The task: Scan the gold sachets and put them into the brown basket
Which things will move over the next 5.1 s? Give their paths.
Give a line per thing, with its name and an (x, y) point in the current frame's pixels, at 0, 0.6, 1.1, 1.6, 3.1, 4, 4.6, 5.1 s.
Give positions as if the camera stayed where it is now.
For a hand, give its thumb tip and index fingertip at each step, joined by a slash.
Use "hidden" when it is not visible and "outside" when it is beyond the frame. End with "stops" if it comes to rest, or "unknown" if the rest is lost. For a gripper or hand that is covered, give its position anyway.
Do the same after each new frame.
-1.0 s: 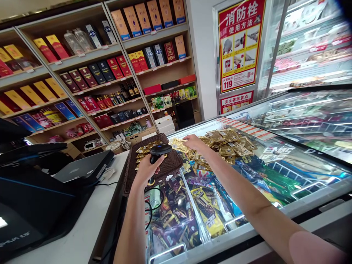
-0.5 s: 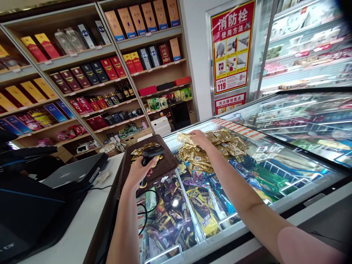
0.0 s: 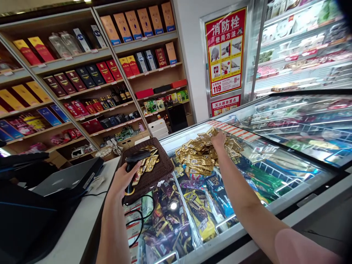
black handheld barcode scanner: (135, 161) (124, 166) (109, 173) (109, 173) (146, 160) (147, 160) (128, 163) (107, 170)
gold sachet: hidden hidden hidden (140, 168) (171, 151) (180, 142) hidden hidden
left hand: (143, 162)/(137, 170) (132, 167)/(127, 173) (118, 173)/(114, 181) (119, 172)/(116, 179) (152, 164)/(148, 170) (155, 165)/(150, 170) (137, 165)/(132, 171) (117, 168)/(117, 175)
right hand: (214, 138)/(218, 134) (202, 137)/(203, 132) (141, 174)/(140, 168) (145, 170)/(144, 168) (175, 147)/(173, 146) (187, 142)/(184, 139) (186, 143)/(185, 141) (132, 184)/(136, 179)

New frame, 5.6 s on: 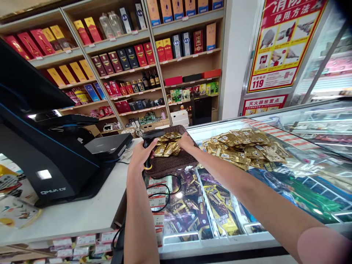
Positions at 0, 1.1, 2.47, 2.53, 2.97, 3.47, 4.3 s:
black handheld barcode scanner: (149, 141) (178, 140) (170, 140) (167, 141) (151, 140) (152, 141) (168, 136)
gold sachet: hidden hidden hidden hidden hidden (168, 151) (200, 134)
left hand: (159, 140)/(155, 146) (186, 144)/(178, 148) (179, 145)/(171, 149) (175, 144)/(167, 149) (161, 142)/(154, 149) (161, 143)/(155, 148) (176, 141)/(169, 147)

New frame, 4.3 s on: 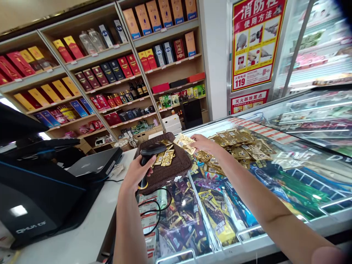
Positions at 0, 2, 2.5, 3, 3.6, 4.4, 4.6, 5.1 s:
black handheld barcode scanner: (150, 152) (142, 154) (133, 158) (137, 154) (159, 150) (164, 150) (164, 150) (168, 150)
gold sachet: hidden hidden (166, 159) (170, 152) (194, 141) (195, 138) (195, 139) (225, 122)
left hand: (158, 157)/(153, 163) (149, 158)/(145, 163) (141, 159)/(139, 165) (145, 157)/(141, 164) (166, 153)/(161, 160) (172, 156)/(167, 161) (172, 156)/(167, 161) (176, 156)/(169, 161)
right hand: (191, 146)/(187, 143) (204, 146)/(206, 143) (162, 164)/(168, 154) (173, 154)/(172, 147) (198, 143)/(196, 136) (200, 142)/(197, 135) (200, 142)/(197, 135) (232, 127)/(235, 119)

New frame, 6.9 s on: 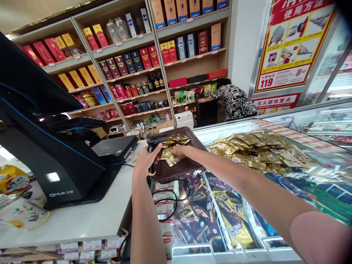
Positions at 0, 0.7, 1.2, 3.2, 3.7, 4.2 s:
black handheld barcode scanner: (155, 144) (182, 136) (197, 142) (150, 146) (153, 145) (153, 144)
left hand: (164, 144)/(158, 151) (190, 142)/(182, 149) (205, 149)/(196, 152) (159, 147)/(153, 155) (162, 146)/(156, 154) (162, 146)/(156, 153)

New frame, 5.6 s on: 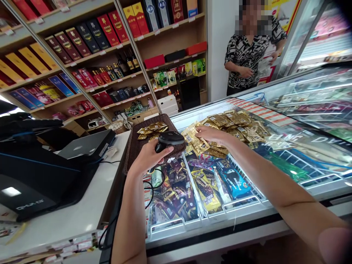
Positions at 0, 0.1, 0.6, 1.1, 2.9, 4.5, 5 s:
black handheld barcode scanner: (168, 141) (169, 141) (165, 141) (162, 140) (119, 144) (160, 136) (159, 138)
gold sachet: (191, 134) (192, 134) (202, 127) (207, 123) hidden hidden hidden
gold sachet: hidden hidden hidden hidden (150, 154) (187, 129) (220, 119)
left hand: (174, 148)/(168, 149) (174, 148)/(168, 149) (171, 148)/(165, 149) (168, 147)/(162, 148) (128, 147)/(124, 152) (166, 144)/(160, 146) (166, 145)/(160, 147)
right hand: (196, 135)/(195, 136) (196, 135)/(195, 136) (208, 130)/(208, 129) (212, 125)/(213, 122) (157, 150)/(148, 146) (191, 134)/(190, 129) (225, 127)/(223, 124)

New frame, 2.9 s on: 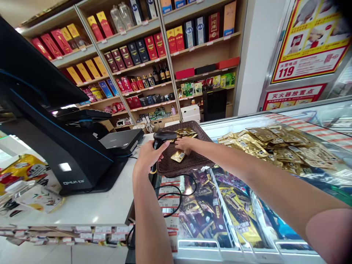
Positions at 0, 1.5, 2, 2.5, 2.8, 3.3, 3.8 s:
black handheld barcode scanner: (162, 138) (205, 136) (203, 139) (179, 137) (169, 136) (171, 137) (175, 135)
gold sachet: (178, 155) (225, 136) (266, 130) hidden hidden hidden hidden
left hand: (172, 142)/(164, 148) (215, 145)/(203, 147) (213, 146)/(200, 148) (188, 142)/(178, 146) (179, 141)/(169, 146) (181, 141)/(172, 145) (185, 140)/(176, 143)
right hand: (187, 154)/(178, 148) (231, 141)/(228, 136) (274, 140)/(270, 137) (263, 142)/(262, 134) (228, 137)/(225, 135) unknown

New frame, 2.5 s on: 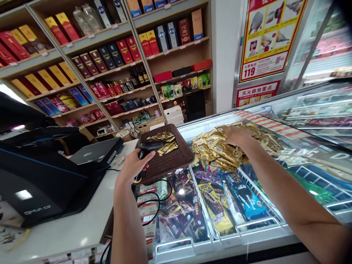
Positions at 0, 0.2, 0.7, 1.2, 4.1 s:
black handheld barcode scanner: (149, 147) (139, 148) (140, 149) (144, 147) (141, 148)
left hand: (156, 152)/(150, 156) (148, 152)/(141, 157) (148, 152)/(144, 156) (152, 151)/(147, 153) (149, 152)/(143, 157)
right hand: (227, 141)/(226, 134) (198, 140)/(196, 138) unknown

